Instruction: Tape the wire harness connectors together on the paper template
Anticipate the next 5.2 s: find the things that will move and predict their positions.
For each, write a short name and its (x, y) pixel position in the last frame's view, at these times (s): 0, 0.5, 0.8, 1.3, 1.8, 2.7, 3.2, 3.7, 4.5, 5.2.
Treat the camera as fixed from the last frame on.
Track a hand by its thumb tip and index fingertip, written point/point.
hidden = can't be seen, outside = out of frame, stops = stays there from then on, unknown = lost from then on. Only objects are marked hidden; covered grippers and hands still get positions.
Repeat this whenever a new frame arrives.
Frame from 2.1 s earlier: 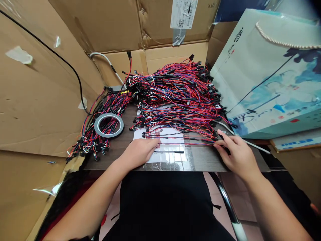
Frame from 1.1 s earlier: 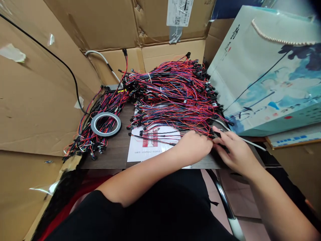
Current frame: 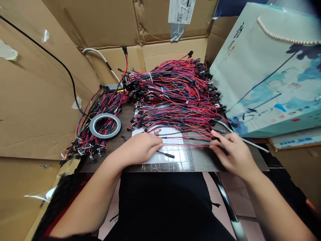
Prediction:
left hand: (163, 145)/(158, 151) (158, 146)/(155, 150) (157, 146)/(154, 150) (156, 145)/(154, 148) (157, 144)/(153, 147) (156, 145)/(155, 146) (155, 145)/(155, 146) (155, 144)/(154, 146) (154, 142)/(156, 142) (158, 143)/(162, 141)
right hand: (213, 147)/(212, 131) (216, 148)/(213, 132) (221, 147)/(221, 131) (220, 146)/(221, 129) (203, 156)/(203, 138) (166, 143)/(162, 137) (166, 141)/(156, 135) (164, 141)/(157, 135) (165, 140)/(155, 129) (166, 139)/(155, 130)

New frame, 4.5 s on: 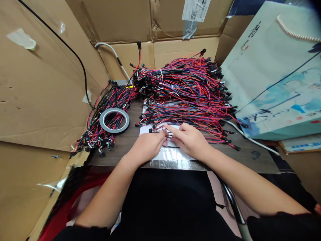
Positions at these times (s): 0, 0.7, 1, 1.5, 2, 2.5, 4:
left hand: (163, 139)/(165, 139) (167, 140)/(171, 138) (170, 139)/(170, 142) (171, 140)/(173, 142) (165, 140)/(166, 141) (162, 140)/(164, 141) (164, 140)/(162, 143)
right hand: (174, 137)/(165, 126) (176, 137)/(165, 126) (196, 142)/(185, 129) (230, 147)/(236, 131) (223, 144)/(226, 127) (223, 143)/(229, 126) (170, 138)/(172, 138)

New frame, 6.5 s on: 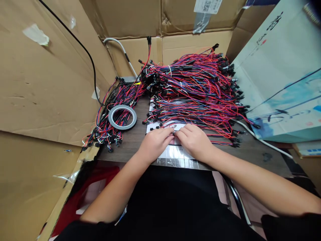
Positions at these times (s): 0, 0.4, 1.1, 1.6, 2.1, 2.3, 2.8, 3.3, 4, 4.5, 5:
left hand: (172, 137)/(173, 132) (172, 136)/(173, 134) (172, 134)/(172, 139) (170, 135)/(174, 137) (167, 137)/(173, 138) (167, 138)/(173, 139) (172, 138)/(174, 137) (170, 136)/(171, 138) (173, 138)/(176, 137) (175, 139)/(171, 138) (173, 139)/(172, 139)
right hand: (178, 137)/(178, 137) (177, 135)/(177, 136) (177, 138)/(173, 137) (178, 138)/(175, 136) (177, 137)/(176, 139) (177, 137)/(176, 138) (177, 137)/(176, 138) (176, 136)/(174, 136) (178, 136)/(180, 137) (178, 138)/(181, 139) (183, 139)/(185, 140)

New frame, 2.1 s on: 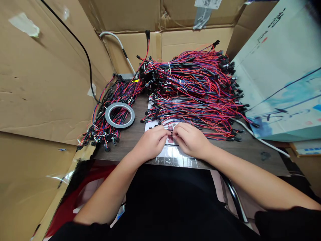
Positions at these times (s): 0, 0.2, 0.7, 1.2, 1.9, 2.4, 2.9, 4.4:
left hand: (166, 136)/(172, 137) (166, 137)/(172, 139) (171, 137)/(172, 136) (169, 135)/(170, 137) (172, 137)/(175, 136) stops
right hand: (176, 136)/(175, 138) (176, 136)/(175, 138) (175, 136)/(175, 137) (175, 135)/(173, 135) (177, 135)/(178, 136) (177, 137)/(180, 138) (182, 138)/(184, 139) (246, 136)/(244, 133)

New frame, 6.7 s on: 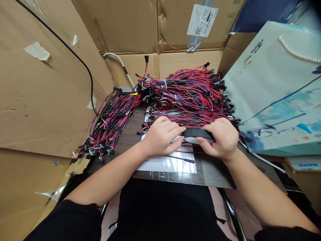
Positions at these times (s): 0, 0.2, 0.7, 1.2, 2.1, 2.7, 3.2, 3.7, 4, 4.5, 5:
roll of black tape with grey core: (196, 135) (194, 135) (193, 135) (195, 136) (197, 139) (184, 133) (175, 124) (174, 123) (173, 125) (170, 124) (173, 127)
left hand: (183, 139)/(186, 130) (180, 136)/(180, 132) (177, 134)/(175, 137) (174, 130)/(176, 138) (179, 128)/(172, 136) (179, 134)/(180, 143) (179, 138)/(182, 131) (180, 137)/(181, 129) (180, 138)/(181, 127) (182, 132)/(185, 130) (184, 133)/(186, 131)
right hand: (196, 138)/(201, 131) (192, 139)/(198, 133) (190, 139)/(195, 134) (192, 140)/(197, 135) (195, 144)/(200, 138) (191, 137)/(194, 125) (183, 138)/(187, 138) (185, 139)/(187, 144) (185, 142)/(189, 147) (188, 139)/(191, 143) (196, 134)/(201, 144)

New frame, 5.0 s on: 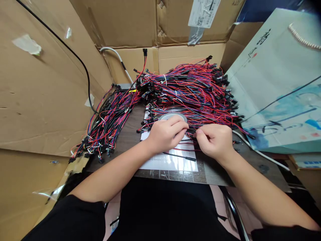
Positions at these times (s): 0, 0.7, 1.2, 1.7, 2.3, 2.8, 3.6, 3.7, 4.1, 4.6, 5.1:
roll of black tape with grey core: (173, 125) (171, 124) (170, 125) (170, 126) (170, 126) (169, 127) (171, 125) (173, 125) (150, 116) (119, 124) (122, 126)
small piece of black tape: hidden hidden hidden hidden hidden hidden (192, 133) (194, 136) (187, 142) (175, 142) (175, 142)
left hand: (185, 130)/(187, 128) (185, 132)/(185, 129) (184, 132)/(183, 130) (185, 130)/(183, 129) (185, 131)/(183, 130) (185, 132)/(188, 118) (187, 137)/(193, 127) (188, 140)/(195, 129) (166, 120)/(164, 107) (129, 129)/(132, 120) (178, 148)/(176, 149)
right hand: (198, 131)/(203, 142) (188, 133)/(194, 135) (190, 133)/(195, 137) (189, 131)/(197, 135) (189, 133)/(195, 134) (189, 134)/(196, 135) (193, 141)/(191, 143) (196, 144)/(192, 147) (188, 150)/(184, 147) (186, 158)/(169, 143) (182, 162)/(168, 141)

